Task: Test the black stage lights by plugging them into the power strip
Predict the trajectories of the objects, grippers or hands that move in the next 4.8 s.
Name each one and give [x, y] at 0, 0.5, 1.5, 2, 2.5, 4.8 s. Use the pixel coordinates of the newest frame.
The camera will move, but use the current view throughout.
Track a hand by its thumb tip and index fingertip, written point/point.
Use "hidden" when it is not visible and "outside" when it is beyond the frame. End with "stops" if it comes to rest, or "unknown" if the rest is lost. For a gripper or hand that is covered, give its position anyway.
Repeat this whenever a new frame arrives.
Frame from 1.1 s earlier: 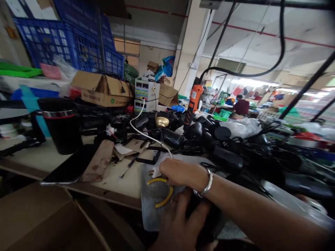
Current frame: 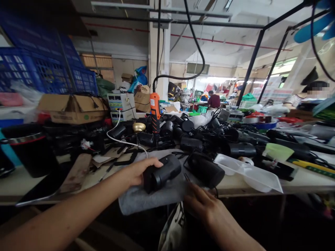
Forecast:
black stage light: [163, 173] [164, 168] [161, 169] [164, 172] [164, 170] [167, 167]
orange electric screwdriver: [155, 112] [155, 112] [155, 112] [155, 112] [155, 112] [168, 107]
left hand: [162, 166]/[163, 169] [157, 157]/[168, 167] [152, 160]/[162, 166] [160, 162]/[162, 162] [155, 177]/[155, 160] [159, 181]/[163, 165]
right hand: [198, 203]/[182, 196] [194, 202]/[190, 181] [196, 189]/[189, 174] [183, 169]/[188, 174] [172, 184]/[168, 154] [165, 107]/[172, 107]

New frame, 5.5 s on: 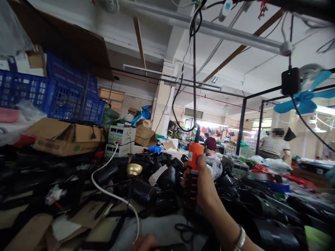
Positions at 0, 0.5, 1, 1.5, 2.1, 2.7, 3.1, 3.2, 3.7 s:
orange electric screwdriver: [193, 173] [190, 184] [188, 164] [185, 161] [187, 160] [197, 162] [197, 162] [197, 160] [180, 161]
right hand: [198, 155]/[185, 171] [179, 179]/[185, 183] [179, 157]/[176, 167] [175, 157]/[172, 167] [171, 162]/[172, 183] [179, 163]/[182, 179] [182, 156]/[184, 167] [181, 158]/[185, 167] [176, 243]/[178, 194]

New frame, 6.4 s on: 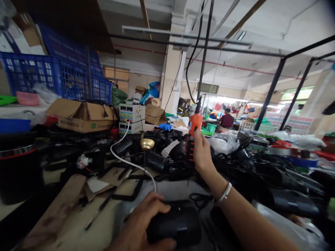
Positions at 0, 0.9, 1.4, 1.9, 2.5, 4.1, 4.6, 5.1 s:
orange electric screwdriver: [194, 138] [169, 128] hidden hidden hidden hidden hidden hidden
right hand: [196, 130]/[190, 139] outside/[208, 249] outside unknown

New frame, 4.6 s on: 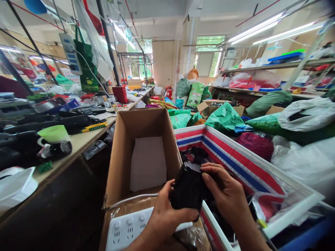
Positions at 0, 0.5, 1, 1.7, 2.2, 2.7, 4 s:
black stage light: [188, 188] [188, 190] [188, 188] [188, 189] [194, 188] [229, 203] [178, 185]
left hand: [200, 216]/[184, 185] [197, 215]/[185, 188] [197, 215]/[183, 186] [194, 222]/[182, 186] [196, 198]/[182, 182] [210, 195]/[200, 172] [173, 192]/[164, 187]
right hand: [204, 172]/[202, 171] [204, 176]/[207, 177] [207, 182]/[206, 179] [207, 175]/[207, 172] [196, 221]/[200, 186] [231, 244]/[243, 192] outside/[204, 239]

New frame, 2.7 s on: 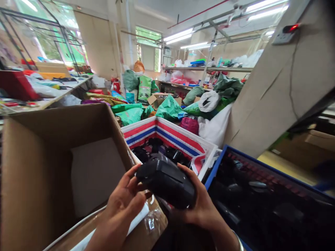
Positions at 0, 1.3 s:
black stage light: [166, 181] [127, 186]
left hand: [145, 186]/[142, 165] [113, 201]/[104, 200]
right hand: [172, 212]/[177, 166] outside/[159, 219]

